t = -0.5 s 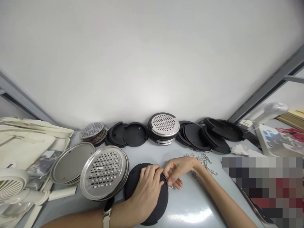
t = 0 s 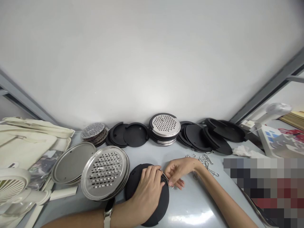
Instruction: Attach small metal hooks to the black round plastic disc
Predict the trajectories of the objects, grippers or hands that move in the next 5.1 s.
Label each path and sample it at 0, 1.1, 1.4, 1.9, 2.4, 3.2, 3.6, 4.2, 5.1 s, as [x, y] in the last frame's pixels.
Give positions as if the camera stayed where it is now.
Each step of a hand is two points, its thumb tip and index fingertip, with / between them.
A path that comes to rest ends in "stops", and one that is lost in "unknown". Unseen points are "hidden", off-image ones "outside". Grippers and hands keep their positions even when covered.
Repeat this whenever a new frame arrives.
right hand: [171, 187]/[173, 187] [169, 183]/[170, 185] [172, 186]/[170, 185] [176, 192]/[171, 185] [170, 185]/[170, 186] [170, 185]/[171, 184] [170, 186]/[172, 185] stops

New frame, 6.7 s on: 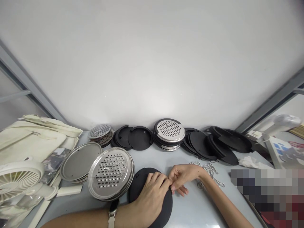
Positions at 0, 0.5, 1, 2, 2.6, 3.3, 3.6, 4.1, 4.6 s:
small metal hook: [172, 191] [172, 192] [172, 191] [171, 190] [172, 190] [168, 183] [167, 179] [170, 185] [171, 186]
left hand: [160, 195]/[170, 190] [160, 195]/[172, 191] [161, 192]/[169, 190] [162, 188]/[168, 190] [160, 195]/[168, 196] [163, 190]/[167, 181] [163, 190]/[167, 179] [164, 188]/[168, 186] [163, 189]/[169, 188]
right hand: [173, 190]/[173, 194] [175, 192]/[174, 193] [174, 190]/[174, 192] [177, 194]/[171, 190] [177, 196]/[173, 194] [169, 180]/[171, 182] [167, 177]/[170, 179] [171, 187]/[173, 187] [170, 186]/[173, 189]

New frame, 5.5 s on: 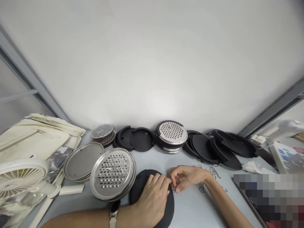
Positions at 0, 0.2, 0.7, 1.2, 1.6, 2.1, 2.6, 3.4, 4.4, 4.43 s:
small metal hook: [174, 189] [174, 190] [173, 192] [175, 194] [176, 196] [176, 196] [177, 194] stops
right hand: [180, 195]/[176, 189] [179, 195]/[176, 190] [179, 199]/[177, 197] [173, 190]/[175, 200] [173, 192]/[177, 202] [173, 192]/[178, 200] [172, 190]/[179, 197] [172, 189]/[178, 198] stops

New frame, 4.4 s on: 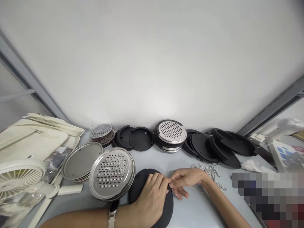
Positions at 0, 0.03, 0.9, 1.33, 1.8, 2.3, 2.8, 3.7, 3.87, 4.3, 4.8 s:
right hand: [170, 186]/[176, 196] [170, 186]/[176, 196] [171, 187]/[175, 196] [171, 187]/[173, 196] [170, 186]/[173, 196] [175, 195]/[176, 197] stops

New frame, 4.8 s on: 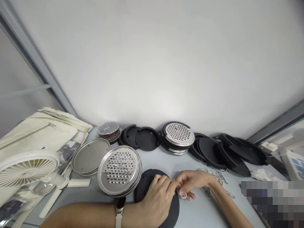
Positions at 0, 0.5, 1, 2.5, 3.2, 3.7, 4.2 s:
right hand: [181, 195]/[183, 197] [180, 195]/[181, 197] [179, 193]/[183, 197] [179, 191]/[179, 197] [182, 195]/[179, 196] [185, 200]/[180, 198] [184, 200]/[180, 198]

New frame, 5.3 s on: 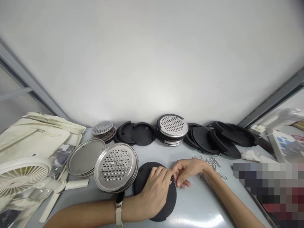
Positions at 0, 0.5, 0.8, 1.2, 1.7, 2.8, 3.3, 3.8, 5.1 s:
left hand: [167, 182]/[174, 179] [166, 183]/[174, 180] [165, 188]/[174, 184] [163, 189]/[172, 184] [163, 189]/[171, 184] [164, 187]/[172, 181] [165, 184]/[174, 180] [166, 184]/[173, 180] [164, 186]/[173, 182]
right hand: [180, 187]/[177, 186] [180, 187]/[177, 186] [180, 186]/[177, 187] [179, 186]/[179, 187] [179, 186]/[180, 187] [178, 184]/[178, 187] stops

